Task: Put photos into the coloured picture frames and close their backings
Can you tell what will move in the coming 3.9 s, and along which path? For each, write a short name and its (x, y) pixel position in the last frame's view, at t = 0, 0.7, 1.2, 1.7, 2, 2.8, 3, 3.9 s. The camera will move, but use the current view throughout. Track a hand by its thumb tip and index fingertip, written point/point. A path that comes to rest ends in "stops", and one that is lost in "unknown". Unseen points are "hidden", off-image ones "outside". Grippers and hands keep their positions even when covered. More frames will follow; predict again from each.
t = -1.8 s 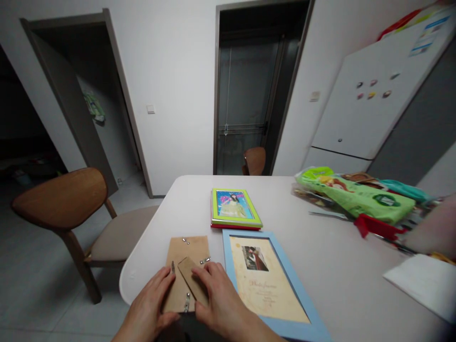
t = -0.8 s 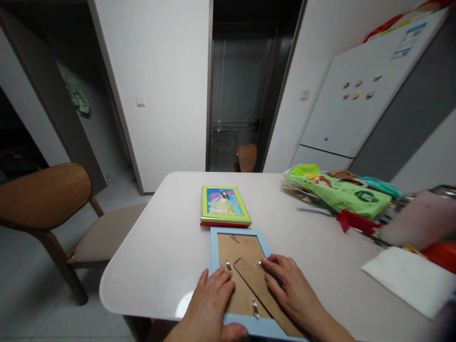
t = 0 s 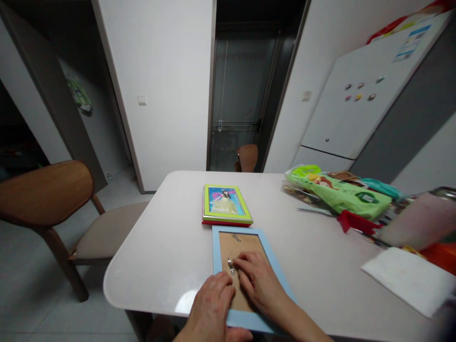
light blue picture frame: (247, 275) (245, 274) (246, 275) (247, 276) (241, 273) (243, 274) (243, 274) (286, 263)
brown backing board of the blue frame: (245, 272) (244, 270) (245, 273) (246, 273) (240, 270) (242, 269) (242, 269) (260, 258)
left hand: outside/(239, 295) outside/(238, 303) outside/(237, 307) outside/(235, 306) (253, 336)/(235, 305) (254, 339)/(233, 305) (254, 341)/(233, 304) unknown
right hand: (243, 271)/(233, 266) (229, 280)/(225, 280) (238, 236)/(237, 240) (238, 239)/(237, 242) (253, 302)/(246, 306) (225, 269)/(221, 273) (227, 272)/(221, 274) (306, 267)/(294, 250)

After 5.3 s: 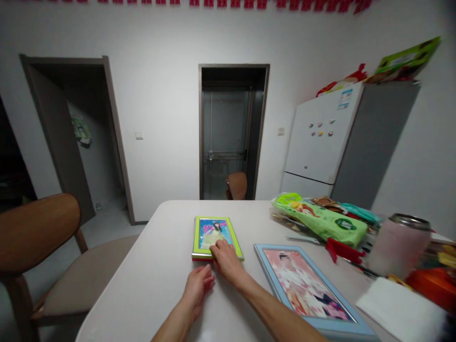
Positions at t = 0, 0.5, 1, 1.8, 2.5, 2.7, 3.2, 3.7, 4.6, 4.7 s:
lime green picture frame: (217, 237) (253, 288) (235, 322) (220, 330) (220, 327) (221, 328) (219, 327) (219, 328) (231, 325) (230, 325)
brown backing board of the green frame: hidden (248, 284) (234, 318) (220, 328) (219, 325) (220, 325) (216, 323) (218, 323) (155, 318) (155, 319)
blue photo of a woman with cream paper insert: (216, 234) hidden hidden hidden hidden hidden hidden hidden (229, 321) (229, 320)
left hand: (212, 262)/(211, 266) (254, 334)/(254, 303) unknown
right hand: (214, 260)/(209, 253) (272, 273)/(265, 257) (262, 319)/(254, 288) (238, 307)/(234, 301) (213, 284)/(210, 280) (211, 282)/(207, 279) outside (231, 335)/(219, 307) (248, 303)/(246, 278) (247, 303)/(248, 274)

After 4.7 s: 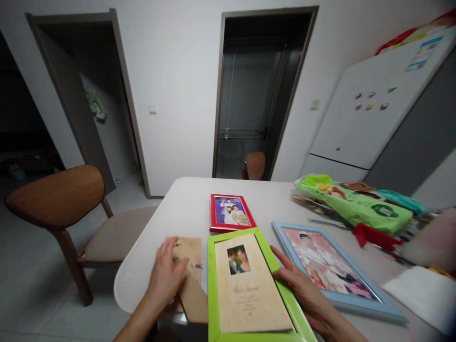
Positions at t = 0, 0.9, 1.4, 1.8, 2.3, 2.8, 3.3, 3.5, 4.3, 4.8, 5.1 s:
lime green picture frame: (251, 287) (248, 288) (245, 289) (245, 289) (245, 289) (245, 289) (245, 289) (245, 289) (245, 289) (245, 281) (244, 280)
brown backing board of the green frame: (181, 275) (174, 275) (174, 275) (174, 275) (174, 275) (174, 275) (174, 275) (177, 277) (243, 280) stops
blue photo of a woman with cream paper insert: (249, 283) (205, 281) (205, 283) (205, 257) (253, 285) (248, 286) (245, 287) (245, 286) hidden hidden hidden
left hand: (188, 260)/(181, 241) (183, 273)/(180, 247) (187, 286)/(191, 262) (206, 290)/(212, 259) (228, 295)/(225, 263) (235, 325)/(236, 283) (203, 324)/(200, 278) (165, 322)/(170, 279) (242, 324)/(236, 291) outside/(235, 306) outside/(235, 308)
right hand: (270, 271)/(269, 247) (271, 273)/(267, 257) (240, 269)/(239, 255) (221, 254)/(215, 244) (267, 264)/(258, 250) (262, 265)/(255, 261) (250, 270)/(248, 257) (201, 299)/(199, 277) (268, 316)/(253, 290) (265, 272)/(257, 270) (264, 273)/(257, 273)

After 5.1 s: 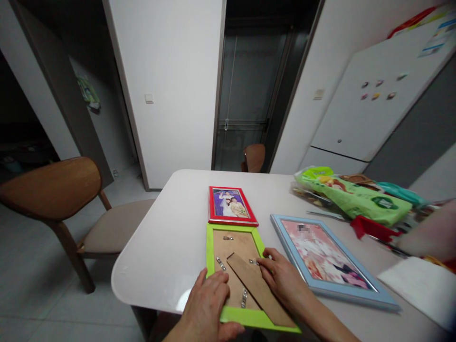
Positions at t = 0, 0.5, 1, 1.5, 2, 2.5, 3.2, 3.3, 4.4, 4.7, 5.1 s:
lime green picture frame: (242, 272) (239, 269) (241, 272) (239, 273) (240, 275) (309, 272) (333, 251) (329, 251) (326, 256) stops
brown backing board of the green frame: (240, 270) (238, 267) (239, 267) (239, 271) (239, 271) (289, 259) hidden hidden hidden hidden hidden
red picture frame: (231, 205) (231, 205) (231, 205) (231, 205) (231, 205) (231, 205) (231, 205) (231, 205) (256, 271) (242, 283) (239, 281)
brown backing board of the red frame: hidden hidden hidden hidden hidden hidden hidden hidden (257, 270) (243, 283) (240, 280)
right hand: (262, 264)/(255, 263) (254, 315)/(238, 306) (225, 271)/(216, 270) (227, 235)/(227, 238) (243, 231)/(242, 236) (293, 272)/(270, 271) (344, 241)/(339, 235) (335, 236)/(332, 230) (281, 254)/(261, 241) (269, 280)/(259, 258) (267, 276)/(258, 259)

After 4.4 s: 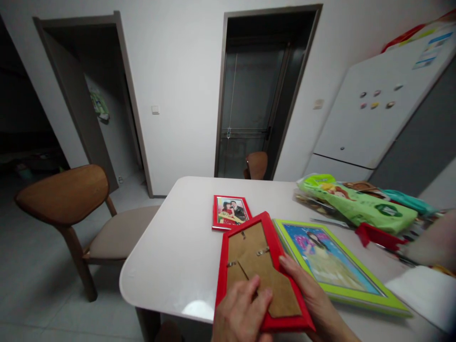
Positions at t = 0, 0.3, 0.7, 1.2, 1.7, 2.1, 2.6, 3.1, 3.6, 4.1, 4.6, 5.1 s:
red picture frame: (259, 276) (246, 289) (243, 287) (241, 285) (240, 284) (241, 284) (240, 285) (241, 285) (247, 285) (257, 283) (255, 280) (253, 284)
brown backing board of the red frame: (259, 272) (246, 287) (243, 284) (240, 282) (239, 282) (240, 283) (238, 281) (240, 276) (192, 266) (180, 268) stops
purple wedding photo with cream paper insert: (235, 209) (235, 209) (235, 209) (235, 209) (235, 209) (235, 209) (235, 209) (235, 209) (235, 209) (255, 279) (251, 267) (209, 275)
left hand: (263, 327)/(270, 291) (265, 341)/(277, 320) (229, 299)/(226, 266) (214, 286)/(212, 255) (212, 285)/(211, 257) (212, 285)/(211, 256) (212, 285)/(211, 256) (221, 278)/(216, 259) (178, 252)/(179, 258) (228, 276)/(218, 245) (277, 282)/(247, 236) (190, 262)/(187, 237)
right hand: (282, 256)/(263, 246) (272, 285)/(262, 263) (270, 282)/(262, 265) (255, 269)/(249, 263) (224, 257)/(222, 262) (233, 250)/(228, 242) (243, 312)/(237, 307) (250, 286)/(240, 264) (268, 272)/(266, 253) (272, 258)/(276, 240) (265, 256)/(268, 232) (272, 264)/(270, 247)

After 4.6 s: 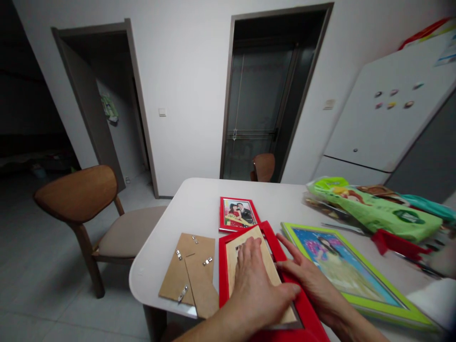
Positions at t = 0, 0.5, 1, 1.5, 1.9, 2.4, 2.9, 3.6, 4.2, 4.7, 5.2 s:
brown backing board of the red frame: (190, 271) (190, 271) (190, 271) (190, 271) (190, 271) (190, 271) (190, 271) (190, 269) (193, 266) (228, 268) (270, 288)
purple wedding photo with cream paper insert: (259, 271) (217, 277) (219, 282) (220, 254) (257, 277) (265, 287) (263, 285) (263, 286) (263, 286) (263, 286) hidden
left hand: (288, 287)/(256, 240) (199, 263)/(194, 238) (193, 276)/(199, 256) (220, 289)/(226, 258) (236, 276)/(226, 251) (247, 329)/(244, 287) (254, 323)/(250, 290) (166, 309)/(176, 276) (184, 303)/(186, 276) (222, 309)/(224, 268) outside/(271, 297)
right hand: (276, 260)/(278, 236) (282, 269)/(279, 252) (271, 273)/(267, 258) (234, 255)/(228, 242) (268, 263)/(261, 247) (276, 266)/(265, 252) (271, 264)/(269, 262) (193, 301)/(192, 272) (199, 295)/(199, 265) (251, 294)/(238, 269) (304, 314)/(282, 293)

